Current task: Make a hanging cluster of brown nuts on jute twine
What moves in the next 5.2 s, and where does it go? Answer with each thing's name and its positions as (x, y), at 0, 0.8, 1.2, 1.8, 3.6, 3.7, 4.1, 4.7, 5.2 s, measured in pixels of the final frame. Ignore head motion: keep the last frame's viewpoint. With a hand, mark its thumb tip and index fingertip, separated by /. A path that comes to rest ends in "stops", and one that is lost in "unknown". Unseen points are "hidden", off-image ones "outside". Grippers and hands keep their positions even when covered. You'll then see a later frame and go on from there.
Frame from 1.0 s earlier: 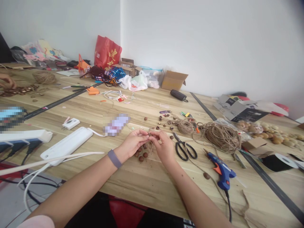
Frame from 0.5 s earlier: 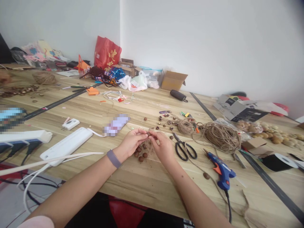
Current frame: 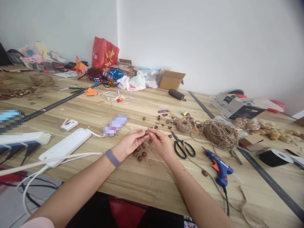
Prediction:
blue hot glue gun: (220, 167) (220, 167) (220, 167) (220, 167) (220, 167) (220, 167) (220, 167) (221, 165) (234, 159)
left hand: (146, 132)/(144, 131) (145, 132)/(144, 132) (145, 134)/(144, 133) (150, 137)/(145, 137) (149, 139)/(145, 139) (149, 139)/(145, 139) (148, 136)/(144, 136) (148, 135)/(143, 135) (146, 132)/(144, 130)
right hand: (150, 134)/(146, 131) (149, 135)/(145, 134) (150, 134)/(145, 134) (152, 132)/(150, 132) (162, 146)/(163, 146) (172, 153)/(171, 153) (185, 171)/(184, 173) (222, 171)/(221, 179) (223, 166)/(220, 160)

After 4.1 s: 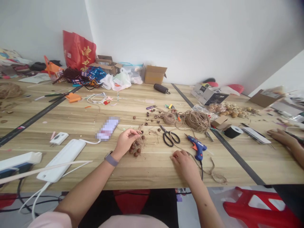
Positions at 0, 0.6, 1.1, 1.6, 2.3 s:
blue hot glue gun: (198, 146) (199, 146) (203, 143) (162, 134) (163, 137)
left hand: (140, 135)/(136, 136) (140, 134)/(135, 134) (138, 132)/(136, 130) (136, 131)/(135, 128) (136, 130)/(135, 128)
right hand: (173, 156)/(173, 158) (200, 150)/(199, 156) (196, 148)/(195, 144) (160, 137)/(157, 137) (162, 141)/(159, 138)

